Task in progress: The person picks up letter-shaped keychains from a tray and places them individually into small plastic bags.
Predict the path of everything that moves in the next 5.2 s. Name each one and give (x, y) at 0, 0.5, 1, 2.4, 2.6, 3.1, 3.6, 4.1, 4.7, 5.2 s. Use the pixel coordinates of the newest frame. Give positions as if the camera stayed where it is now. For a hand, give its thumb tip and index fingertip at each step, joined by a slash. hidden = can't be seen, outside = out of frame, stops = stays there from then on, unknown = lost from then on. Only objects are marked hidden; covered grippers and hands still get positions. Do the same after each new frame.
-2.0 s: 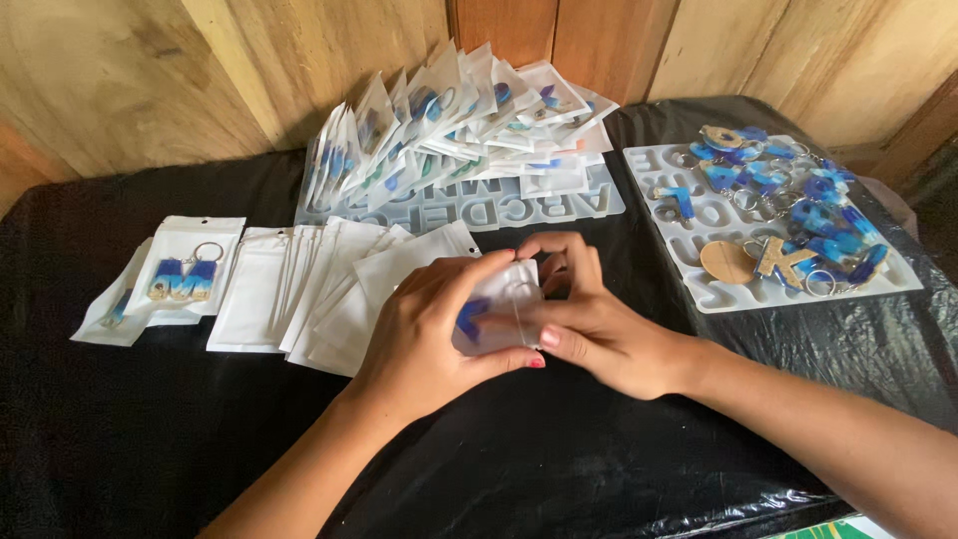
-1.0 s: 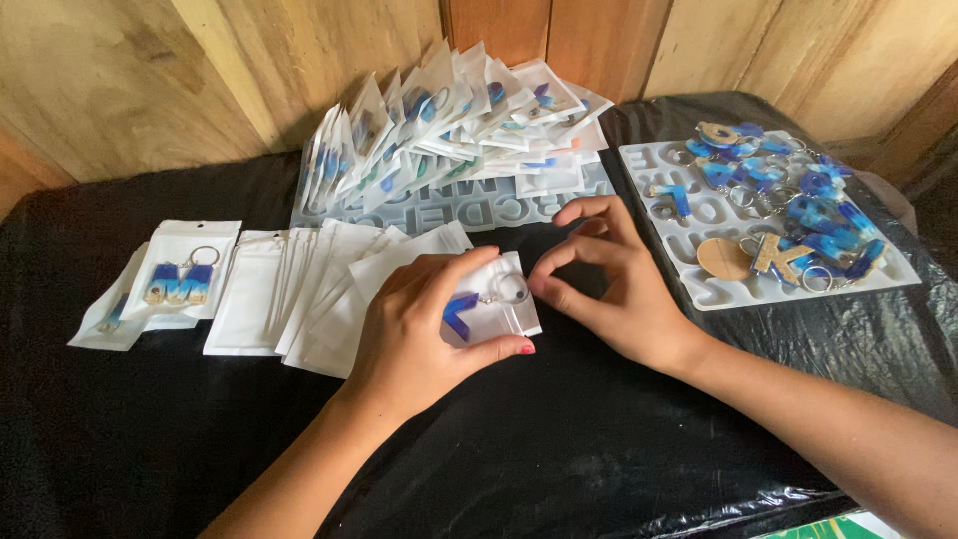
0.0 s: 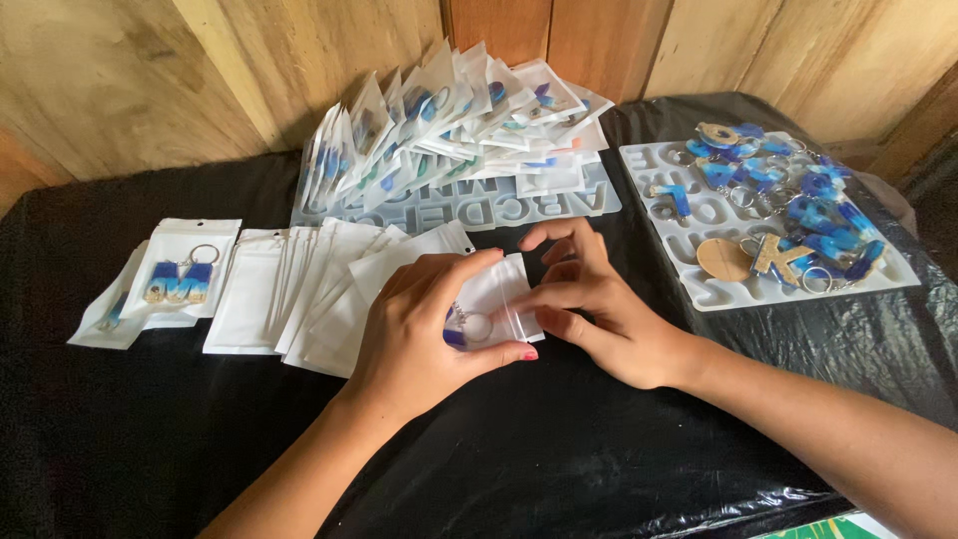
blue letter Y keychain: (452, 332) (454, 338) (452, 332) (534, 382) (529, 383) (520, 355) (515, 353) (410, 249) (204, 237) (213, 238)
small white plastic bag: (482, 308) (482, 310) (482, 310) (528, 370) (523, 370) (515, 340) (511, 337) (421, 236) (205, 232) (210, 234)
left hand: (534, 354)/(495, 260) (537, 357)/(497, 258) (534, 359)/(493, 255) (503, 316)/(474, 295) (503, 316)/(474, 295) (490, 291)/(461, 263) (481, 285)/(458, 260) (399, 238)/(369, 182) (161, 240)/(134, 208) (331, 235)/(311, 223)
right hand: (541, 313)/(499, 316) (541, 327)/(485, 328) (538, 309)/(514, 318) (530, 319)/(516, 270) (528, 317)/(518, 277) (527, 293)/(535, 252) (512, 289)/(518, 257) (554, 247)/(548, 219) (557, 242)/(547, 227) (552, 251)/(541, 235)

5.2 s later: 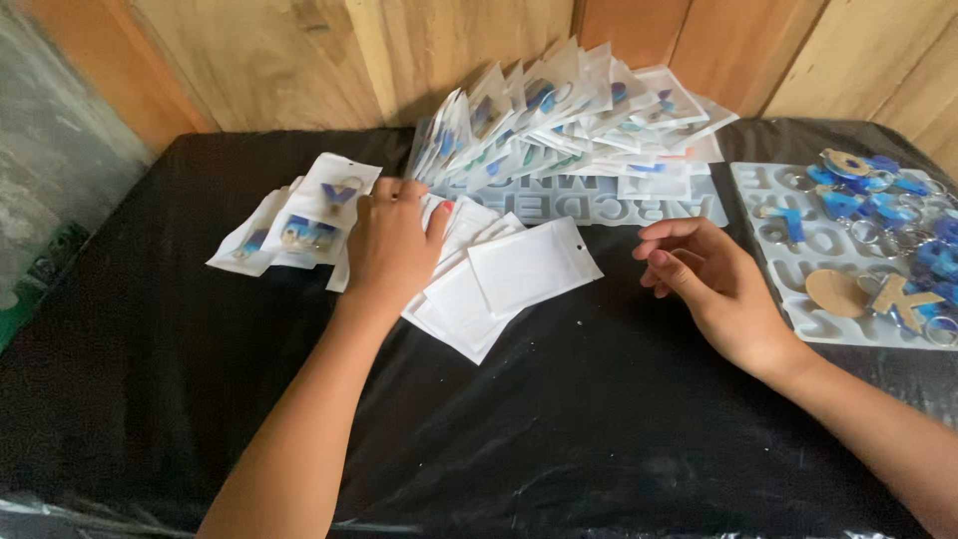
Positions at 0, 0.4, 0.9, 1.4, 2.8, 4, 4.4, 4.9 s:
blue letter L keychain: (789, 220) (789, 220) (789, 220) (789, 220) (789, 220) (633, 259) (605, 279) (568, 301)
small white plastic bag: (533, 266) (574, 260) (607, 271) (611, 272) (657, 271) (623, 262) (635, 273) (649, 274)
left hand: (442, 208)/(423, 195) (557, 304)/(552, 235) (573, 315)/(585, 249) (595, 333)/(624, 239) (621, 324)/(612, 251) (603, 316)/(583, 230) (618, 336)/(603, 244) (624, 347)/(611, 251)
right hand: (658, 255)/(646, 239) (650, 262)/(640, 238) (628, 289)/(629, 238) (620, 301)/(614, 250) (640, 319)/(598, 304) (645, 275)/(643, 255) (635, 296)/(639, 292) (638, 324)/(592, 310)

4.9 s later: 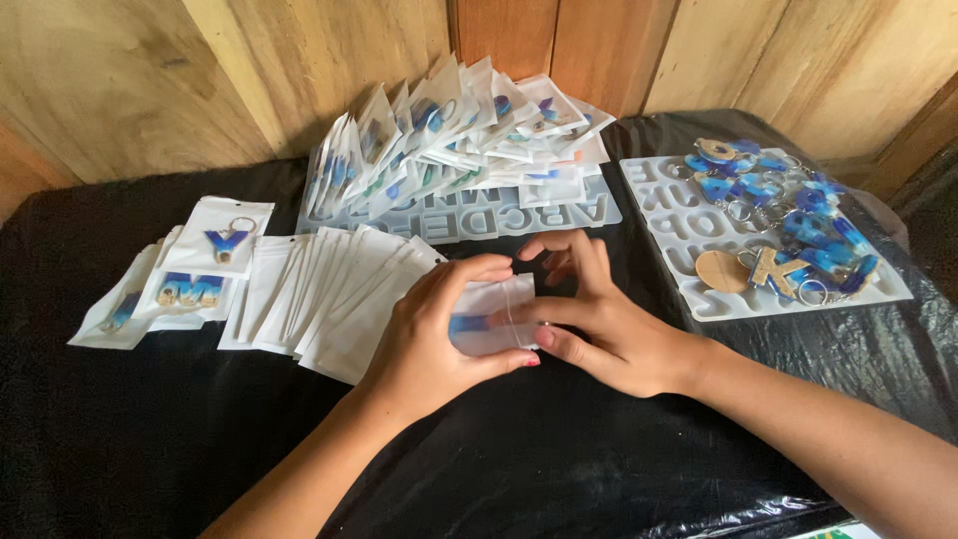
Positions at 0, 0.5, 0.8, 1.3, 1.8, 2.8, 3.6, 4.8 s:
blue letter L keychain: (470, 323) (454, 316) (489, 361) (529, 385) (529, 394) (497, 377) (484, 317) (219, 245)
small white plastic bag: (485, 314) (484, 309) (500, 335) (528, 358) (530, 372) (501, 354) (499, 294) (228, 228)
left hand: (534, 359)/(505, 266) (534, 351)/(497, 262) (492, 288)/(464, 237) (514, 313)/(506, 274) (518, 321)/(505, 285) (485, 293)/(468, 264) (497, 320)/(482, 274) (244, 248)/(234, 236)
right hand: (538, 337)/(497, 328) (528, 339)/(509, 321) (543, 288)/(528, 277) (532, 315)/(527, 268) (530, 322)/(529, 277) (535, 300)/(537, 257) (572, 251)/(579, 224) (574, 228)/(565, 215)

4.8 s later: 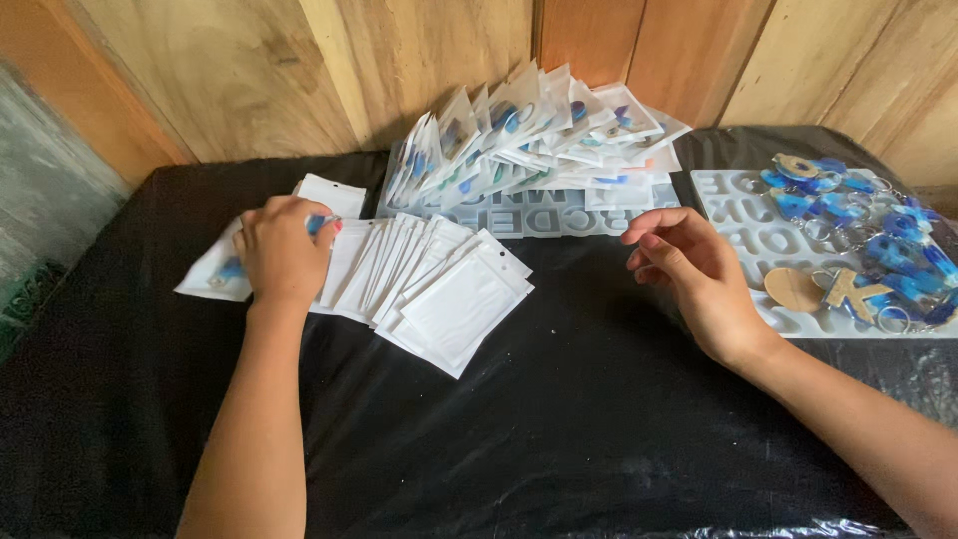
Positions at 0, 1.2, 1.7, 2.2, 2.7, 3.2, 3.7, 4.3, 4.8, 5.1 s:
blue letter A keychain: (796, 207) (796, 207) (796, 207) (796, 207) (796, 207) (796, 207) (798, 207) (659, 204) (603, 265) (595, 278)
small white plastic bag: (465, 307) (557, 291) (558, 298) (548, 289) (551, 291) (559, 291) (554, 293) (552, 290) (543, 279) (550, 291)
left hand: (330, 230)/(323, 218) (560, 333)/(589, 254) (581, 348)/(582, 251) (566, 335)/(566, 242) (575, 333)/(564, 248) (578, 334)/(563, 253) (577, 339)/(561, 248) (575, 336)/(557, 244) (573, 317)/(549, 237) (583, 334)/(558, 251)
right hand: (644, 236)/(636, 222) (601, 280)/(589, 255) (590, 314)/(583, 287) (602, 282)/(590, 285) (614, 305)/(579, 286) (626, 312)/(586, 292) (778, 217)/(801, 200) (688, 202)/(663, 194) (627, 270)/(610, 254) (609, 277)/(595, 257)

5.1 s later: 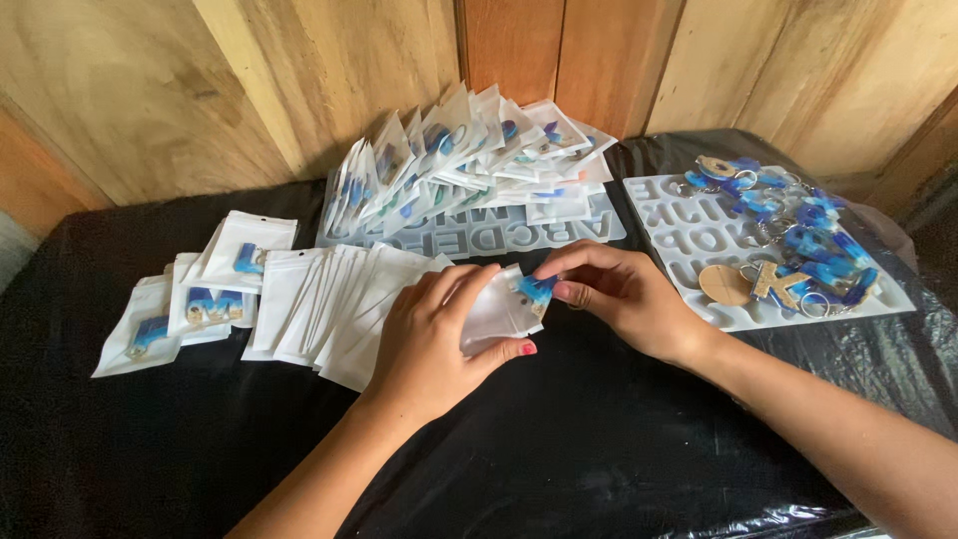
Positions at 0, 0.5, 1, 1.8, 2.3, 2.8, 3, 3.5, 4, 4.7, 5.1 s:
blue letter A keychain: (536, 292) (526, 300) (523, 305) (485, 319) (483, 328) (479, 332) (478, 334) (478, 325) (475, 329) (481, 322) (483, 326)
right hand: (550, 289)/(535, 270) (539, 310)/(551, 292) (538, 311)/(562, 296) (563, 313)/(515, 312) (559, 327)/(510, 325) (572, 330)/(505, 320) (570, 335)/(506, 327) (558, 308)/(526, 289) (536, 319)/(529, 307) (555, 309)/(525, 300) (562, 326)/(520, 318)

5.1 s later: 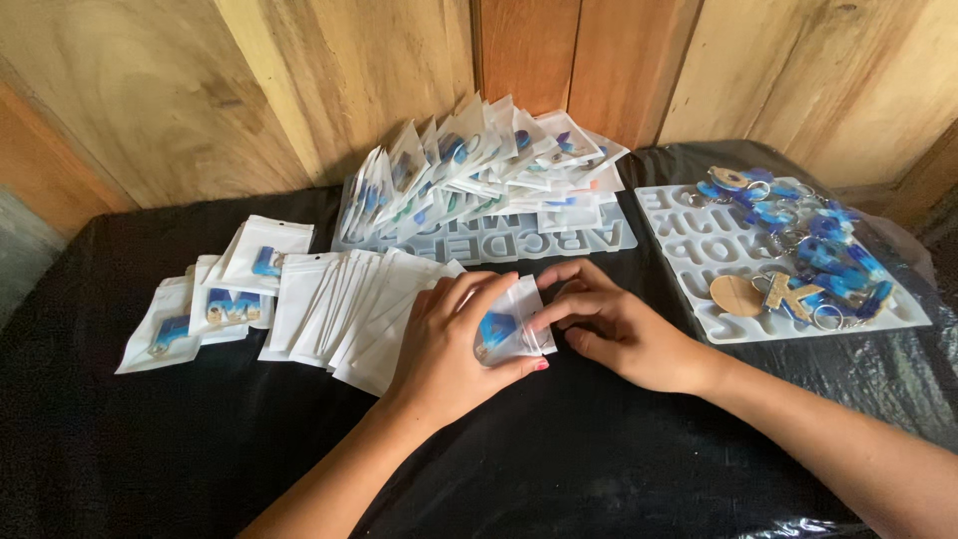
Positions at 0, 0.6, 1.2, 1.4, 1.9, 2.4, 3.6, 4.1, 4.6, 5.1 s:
blue letter A keychain: (495, 331) (503, 335) (491, 337) (487, 348) (485, 346) (485, 345) (550, 388) (549, 401) (532, 392) (533, 380)
small white plastic bag: (506, 325) (512, 327) (506, 323) (513, 333) (517, 334) (516, 331) (547, 367) (548, 382) (537, 377) (536, 363)
left hand: (536, 363)/(515, 277) (535, 366)/(521, 279) (534, 365)/(514, 277) (541, 377)/(525, 289) (552, 379)/(532, 287) (547, 377)/(527, 284) (538, 326)/(522, 334) (534, 334)/(522, 338) (525, 325)/(518, 330) (517, 307)/(498, 326)
right hand: (572, 333)/(531, 324) (577, 333)/(533, 318) (578, 334)/(524, 325) (568, 352)/(502, 333) (572, 349)/(513, 338) (578, 344)/(534, 344) (549, 336)/(545, 321) (547, 339)/(557, 341) (546, 332)/(559, 341) (545, 322)/(570, 336)

